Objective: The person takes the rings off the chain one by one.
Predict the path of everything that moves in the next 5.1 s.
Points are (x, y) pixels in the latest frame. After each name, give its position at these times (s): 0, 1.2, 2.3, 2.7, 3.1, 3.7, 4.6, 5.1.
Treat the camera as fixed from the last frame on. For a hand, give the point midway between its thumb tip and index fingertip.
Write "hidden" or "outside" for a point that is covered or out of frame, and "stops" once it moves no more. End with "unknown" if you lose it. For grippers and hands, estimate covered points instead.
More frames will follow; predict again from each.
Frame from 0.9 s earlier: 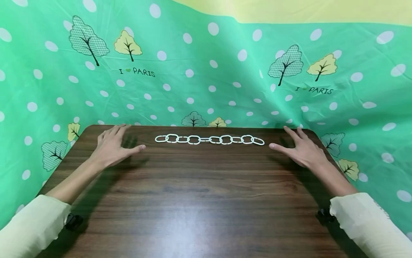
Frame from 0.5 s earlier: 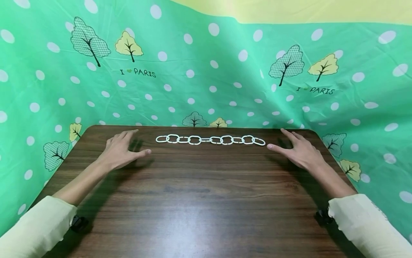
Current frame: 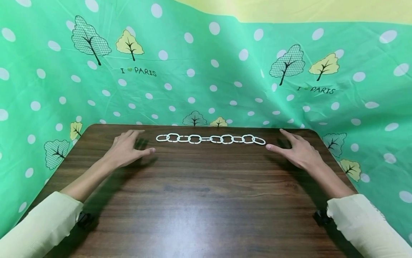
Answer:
left hand: (154, 140) (166, 140) (176, 141) (180, 142) (183, 143) (188, 144) (195, 147) (201, 145)
right hand: (283, 137) (280, 138) (278, 140) (277, 141) (277, 141) (276, 142) (272, 144) (271, 143)

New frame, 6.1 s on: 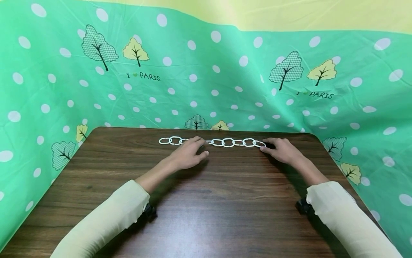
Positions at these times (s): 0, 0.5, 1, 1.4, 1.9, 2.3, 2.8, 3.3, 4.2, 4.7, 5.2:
left hand: (214, 149) (218, 150) (221, 149) (225, 150) (231, 151) (235, 149) (239, 149) (247, 151) (256, 154) (263, 155) (264, 155)

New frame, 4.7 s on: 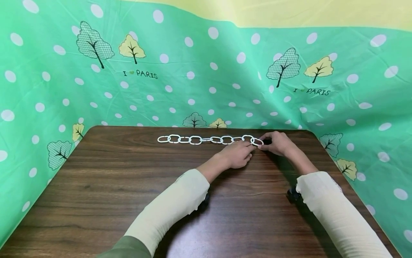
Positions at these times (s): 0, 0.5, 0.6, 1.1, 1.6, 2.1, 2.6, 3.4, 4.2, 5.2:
white plastic link chain: (209, 140) (209, 140) (209, 140) (207, 139) (207, 139) (207, 139) (206, 139) (207, 141) (202, 143) (194, 141)
white oval plastic ring: (257, 141) (257, 141) (257, 141) (257, 142) (257, 142) (256, 142) (257, 142) (254, 139) (243, 140) (235, 139)
left hand: (261, 152) (262, 152) (263, 152) (262, 151) (261, 151) (260, 151) (261, 151) (256, 144) (247, 141) (237, 140)
right hand: (267, 144) (267, 144) (267, 144) (267, 144) (267, 145) (266, 147) (267, 145) (263, 138) (253, 138) (243, 138)

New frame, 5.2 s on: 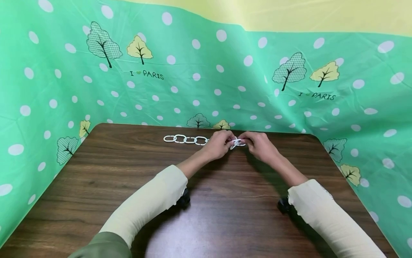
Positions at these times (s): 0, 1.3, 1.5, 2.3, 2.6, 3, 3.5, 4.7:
white plastic link chain: (204, 141) (218, 146) (217, 145) (212, 146) (213, 147) stops
white oval plastic ring: (239, 141) (221, 141) (219, 140) (213, 141) (214, 140) (214, 139) (216, 138) (219, 139)
left hand: (241, 142) (225, 141) (223, 140) (218, 140) (217, 141) (217, 147) stops
right hand: (248, 140) (231, 140) (228, 141) (221, 142) (223, 142) (224, 141) (226, 140) (230, 141)

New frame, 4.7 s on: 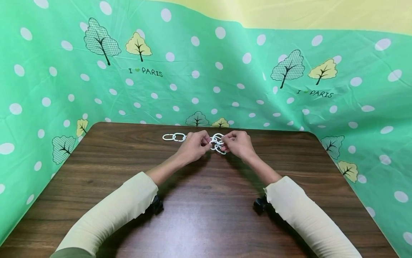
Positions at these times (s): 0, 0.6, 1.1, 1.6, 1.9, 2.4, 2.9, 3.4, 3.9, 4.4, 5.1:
white oval plastic ring: (218, 138) (220, 136) (227, 135) (234, 136) (239, 137) (249, 137) (258, 138) (263, 139) (269, 139) (274, 141) (277, 140)
right hand: (229, 139) (231, 138) (237, 135) (244, 136) (250, 137) (259, 137) (269, 137) (275, 138) (281, 139) (284, 141) (288, 145)

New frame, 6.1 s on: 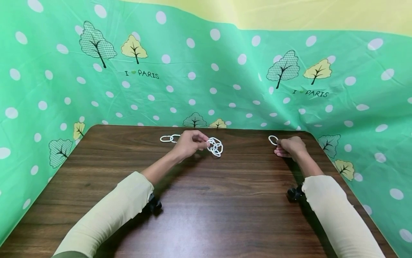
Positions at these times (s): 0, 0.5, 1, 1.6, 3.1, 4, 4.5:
right hand: (284, 145) (284, 143) (278, 140) (268, 138) (246, 139) (232, 141) (224, 141)

